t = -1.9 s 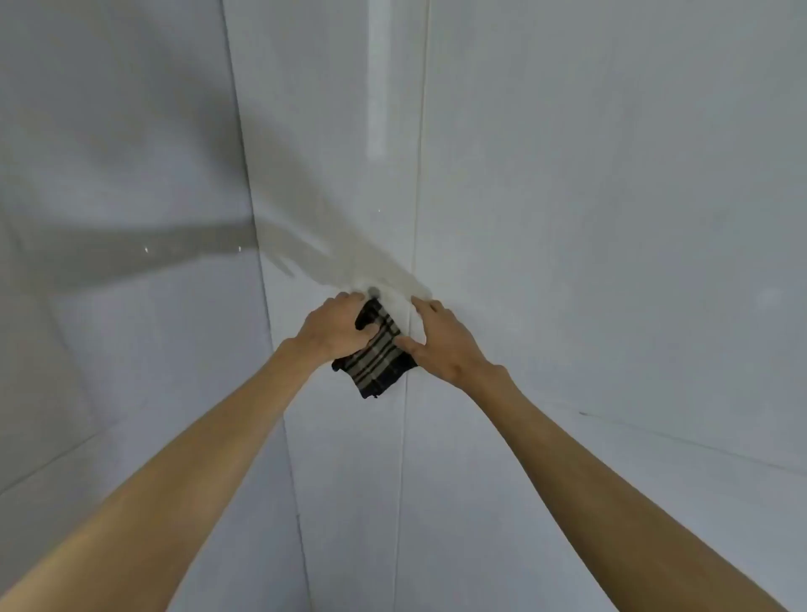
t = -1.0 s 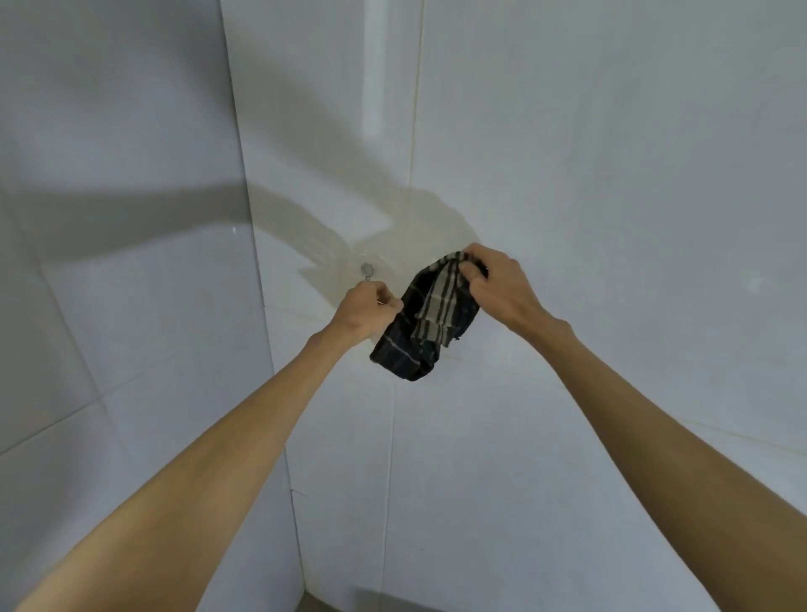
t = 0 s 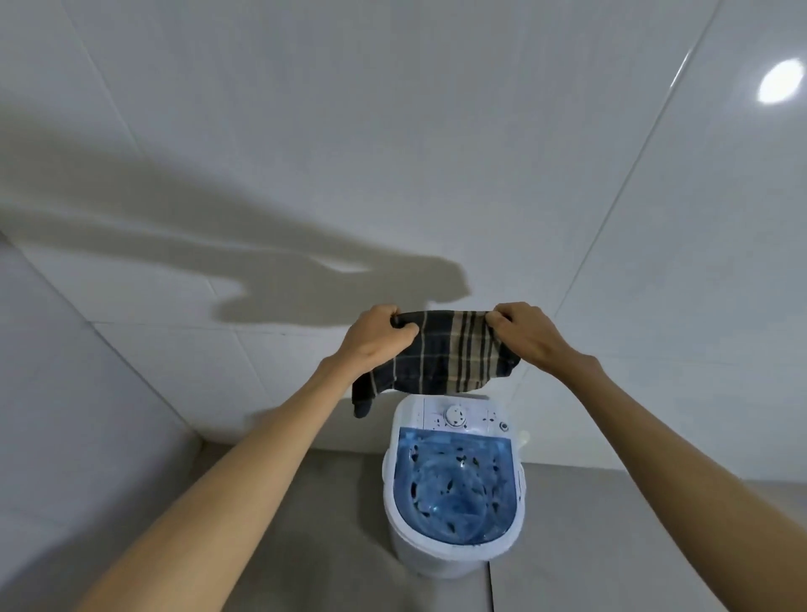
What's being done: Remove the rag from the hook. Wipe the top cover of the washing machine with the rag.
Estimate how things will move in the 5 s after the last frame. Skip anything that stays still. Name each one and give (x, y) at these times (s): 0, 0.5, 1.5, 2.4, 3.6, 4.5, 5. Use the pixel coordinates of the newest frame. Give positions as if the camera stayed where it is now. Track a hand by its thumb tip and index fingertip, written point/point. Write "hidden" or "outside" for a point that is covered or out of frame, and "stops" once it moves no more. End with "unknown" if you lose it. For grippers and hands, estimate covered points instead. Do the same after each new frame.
dark plaid rag: (439, 353) (450, 414) (488, 508) (455, 524) (440, 494) (434, 444) (439, 484)
left hand: (414, 328)/(406, 337) (428, 389)/(416, 395) (484, 457)/(485, 474) (411, 553)/(391, 459) stops
right hand: (492, 313)/(506, 336) (495, 386)/(506, 406) (486, 509)/(489, 490) (429, 510)/(447, 488) (407, 501)/(430, 458) (406, 449)/(418, 423) (415, 500)/(420, 459)

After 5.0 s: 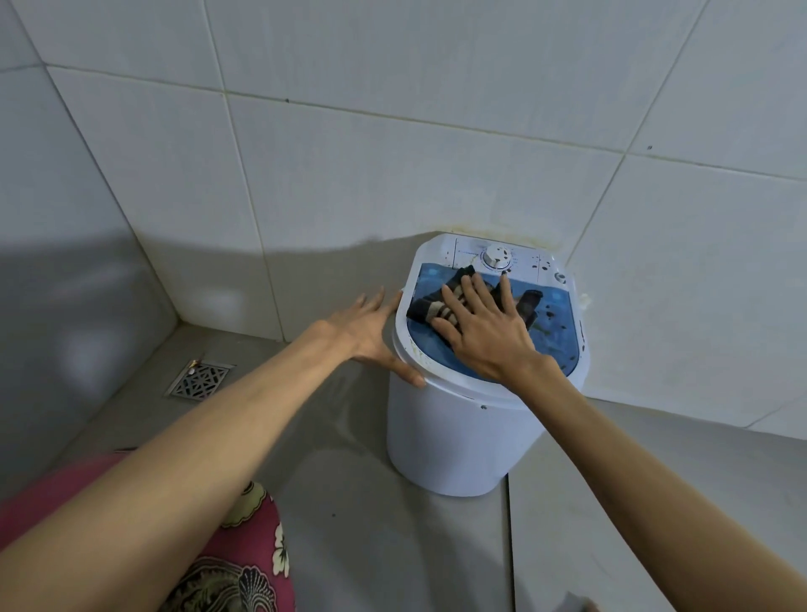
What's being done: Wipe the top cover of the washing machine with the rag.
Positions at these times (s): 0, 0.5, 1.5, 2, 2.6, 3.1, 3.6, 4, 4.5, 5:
dark plaid rag: (472, 307) (459, 267) (470, 347) (531, 321) (490, 323) (547, 326) (561, 276) (563, 305) (547, 263) (520, 288)
left hand: (421, 384)/(408, 286) (420, 383)/(411, 283) (410, 376)/(412, 281) (443, 358)/(415, 277) (448, 368)/(424, 283) (449, 367)/(422, 282) (448, 366)/(423, 281) (460, 339)/(435, 275) (455, 344)/(421, 269) (458, 344)/(420, 268)
right hand: (437, 316)/(447, 282) (428, 269)/(432, 245) (440, 375)/(433, 331) (498, 320)/(521, 294) (457, 336)/(454, 308) (516, 322)/(532, 300) (563, 273)/(580, 283) (554, 301)/(577, 294) (525, 259)/(544, 241) (513, 290)/(518, 283)

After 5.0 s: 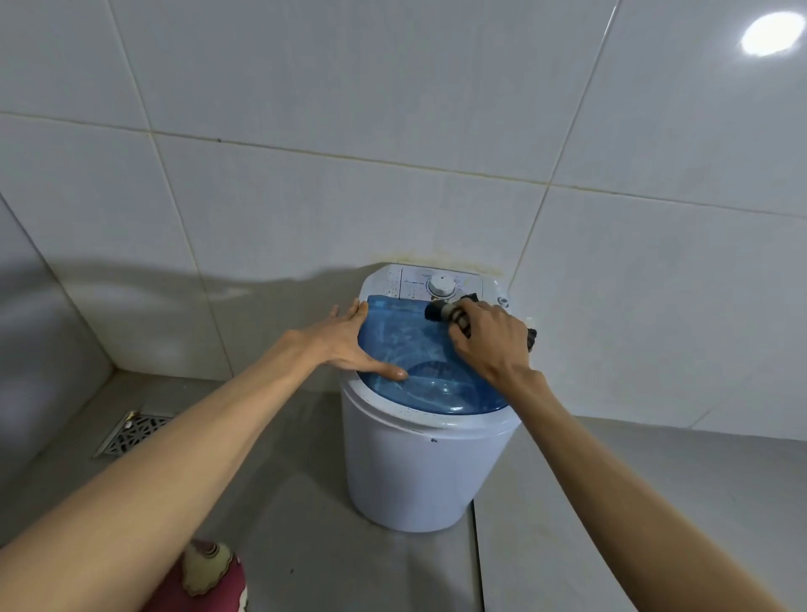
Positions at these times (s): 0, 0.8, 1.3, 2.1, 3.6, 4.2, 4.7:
dark plaid rag: (464, 315) (458, 280) (457, 283) (480, 284) (419, 319) (398, 278) (379, 296)
left hand: (404, 377)/(366, 301) (402, 377)/(367, 300) (402, 374)/(366, 299) (400, 376)/(366, 300) (417, 302)/(367, 278) (420, 288)/(401, 260) (392, 303)/(366, 284)
right hand: (457, 318)/(462, 311) (420, 282)/(426, 269) (425, 287)/(440, 260) (453, 272)/(463, 267) (444, 280)/(434, 276) (471, 325)/(483, 302) (473, 325)/(487, 303)

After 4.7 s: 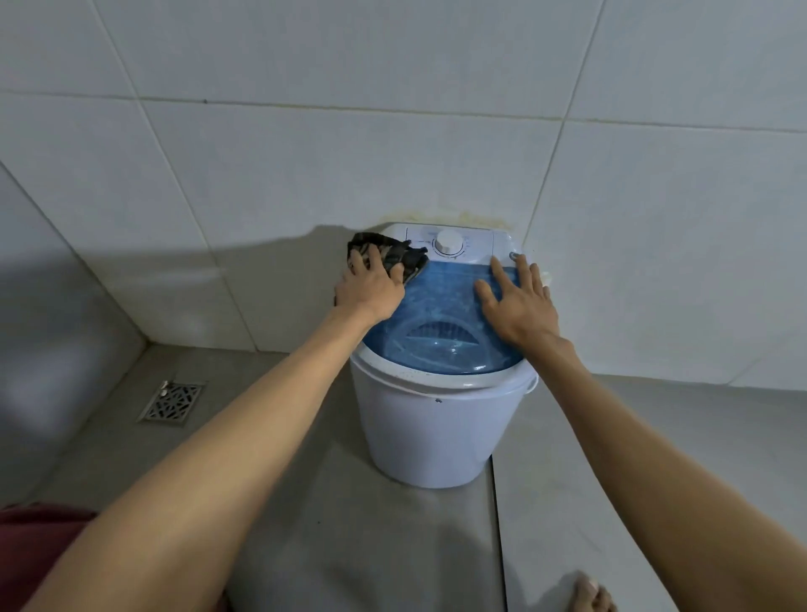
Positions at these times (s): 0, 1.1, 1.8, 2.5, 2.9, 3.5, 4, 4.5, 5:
dark plaid rag: (382, 257) (375, 269) (383, 261) (475, 333) (514, 328) (496, 326) (506, 333) (519, 286) (509, 252)
left hand: (395, 264)/(368, 245) (384, 271)/(349, 259) (396, 269)/(379, 244) (502, 362)/(501, 321) (514, 312)/(512, 274) (377, 319)/(359, 288) (379, 320)/(355, 288) (392, 311)/(364, 273) (390, 312)/(361, 272)
right hand: (481, 282)/(496, 259) (479, 282)/(494, 259) (479, 280)/(494, 259) (518, 237)/(510, 248) (523, 243)/(532, 234) (428, 334)/(431, 326) (469, 320)/(505, 297) (488, 258)/(535, 255) (479, 230)/(501, 223)

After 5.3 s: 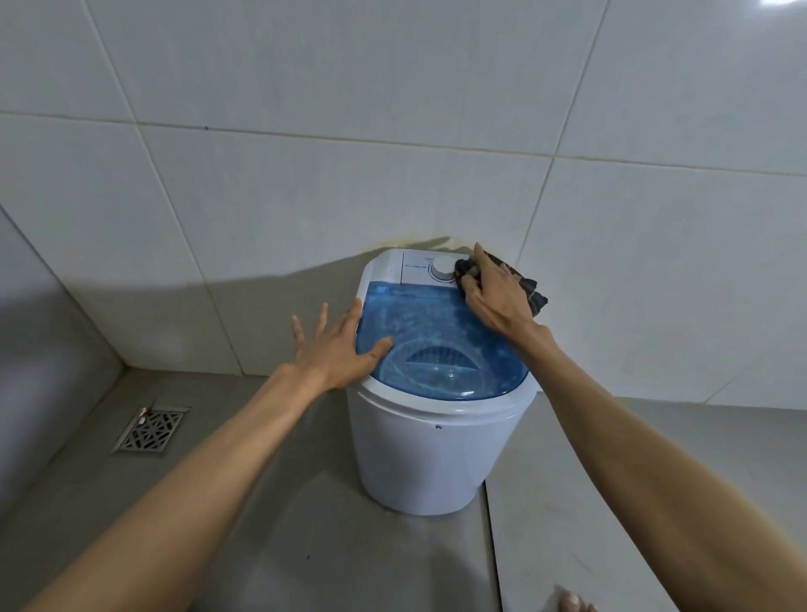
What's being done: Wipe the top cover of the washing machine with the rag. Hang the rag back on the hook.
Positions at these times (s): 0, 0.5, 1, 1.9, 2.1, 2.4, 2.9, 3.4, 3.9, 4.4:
dark plaid rag: (502, 280) (465, 304) (459, 243) (449, 266) (414, 265) (395, 271) (381, 291) (405, 289) (391, 319) (456, 365)
left hand: (390, 338)/(358, 296) (392, 337)/(359, 297) (391, 338)/(360, 297) (389, 338)/(357, 298) (389, 337)/(355, 298) (391, 336)/(347, 300) (376, 324)/(330, 312) (417, 280)/(402, 254) (421, 315)/(384, 285) (458, 342)/(449, 349)
right hand: (473, 275)/(481, 242) (429, 286)/(441, 262) (466, 217)/(478, 202) (446, 262)/(438, 259) (400, 281)/(388, 257) (366, 281)/(362, 269) (366, 268)/(349, 275) (489, 302)/(497, 280) (496, 297)/(499, 279) (499, 305)/(498, 287)

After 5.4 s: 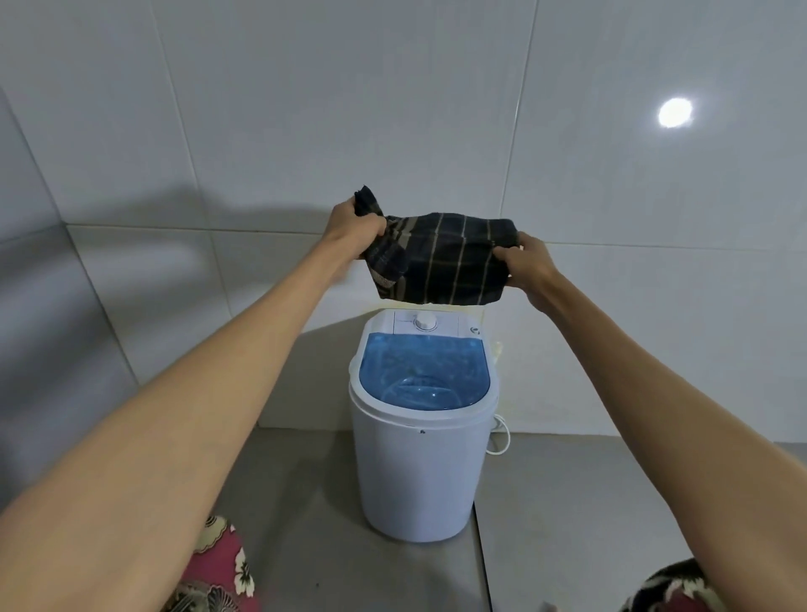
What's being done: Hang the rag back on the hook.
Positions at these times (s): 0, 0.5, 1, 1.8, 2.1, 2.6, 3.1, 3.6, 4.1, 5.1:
dark plaid rag: (439, 257) (441, 311) (428, 373) (428, 330) (426, 336) (420, 372) (419, 386) (425, 363) (429, 273) outside
left hand: (377, 231)/(381, 220) (408, 291)/(386, 267) (390, 342)/(388, 313) (421, 333)/(411, 308) (420, 337)/(408, 313) (412, 377)/(390, 353) (373, 430)/(400, 382) (374, 329)/(384, 337) (398, 241)/(386, 246) outside
right hand: (496, 254)/(490, 247) (466, 288)/(479, 295) (460, 355)/(478, 325) (434, 330)/(440, 308) (434, 335)/(444, 313) (432, 372)/(449, 348) (467, 428)/(449, 377) (489, 333)/(468, 333) (455, 226)/(469, 231) outside

